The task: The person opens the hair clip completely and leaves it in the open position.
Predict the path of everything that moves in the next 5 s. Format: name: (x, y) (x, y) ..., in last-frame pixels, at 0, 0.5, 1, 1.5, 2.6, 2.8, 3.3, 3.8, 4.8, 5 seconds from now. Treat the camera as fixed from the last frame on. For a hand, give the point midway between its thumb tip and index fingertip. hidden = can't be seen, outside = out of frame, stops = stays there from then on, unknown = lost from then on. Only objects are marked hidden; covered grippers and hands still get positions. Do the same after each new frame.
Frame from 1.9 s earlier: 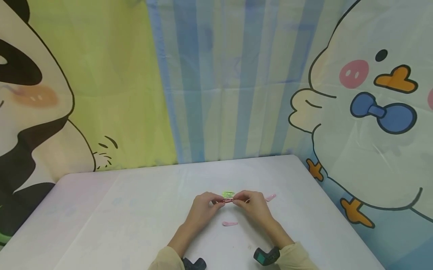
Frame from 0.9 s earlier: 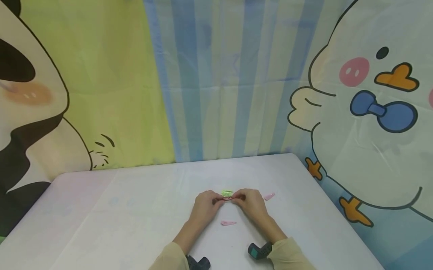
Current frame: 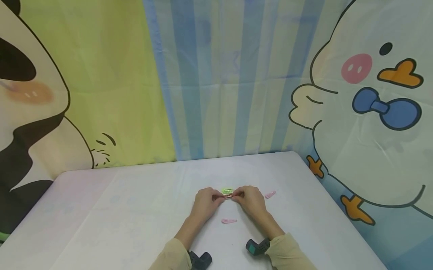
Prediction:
pink snap hair clip: (229, 221) (229, 221) (229, 221) (229, 221) (229, 221) (229, 221) (229, 220) (228, 220) (229, 210) (229, 206)
left hand: (222, 198) (222, 198) (221, 198) (221, 203) (225, 220) (224, 220) (224, 220) (223, 219) (224, 209) (224, 207)
right hand: (232, 198) (231, 197) (231, 197) (234, 196) (235, 198) (234, 200) (231, 215) (229, 220) (232, 210) (233, 206)

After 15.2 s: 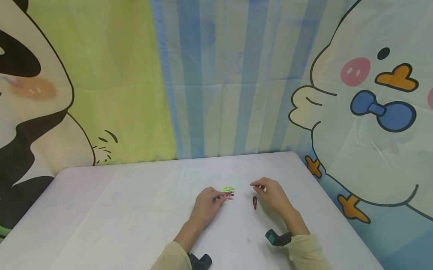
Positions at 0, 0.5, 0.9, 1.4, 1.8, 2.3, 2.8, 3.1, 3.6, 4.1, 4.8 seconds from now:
dark red snap hair clip: (255, 202) (255, 202) (253, 201) (251, 202) (249, 204) (247, 206) (246, 205) (244, 201) (237, 196) (231, 196) (227, 199)
left hand: (224, 198) (226, 199) (226, 199) (236, 204) (244, 204) (245, 206) (243, 205) (240, 201) (232, 196) (226, 196) (221, 200)
right hand: (251, 189) (256, 203) (254, 205) (252, 205) (250, 206) (249, 207) (247, 206) (246, 203) (237, 196) (233, 196) (230, 198)

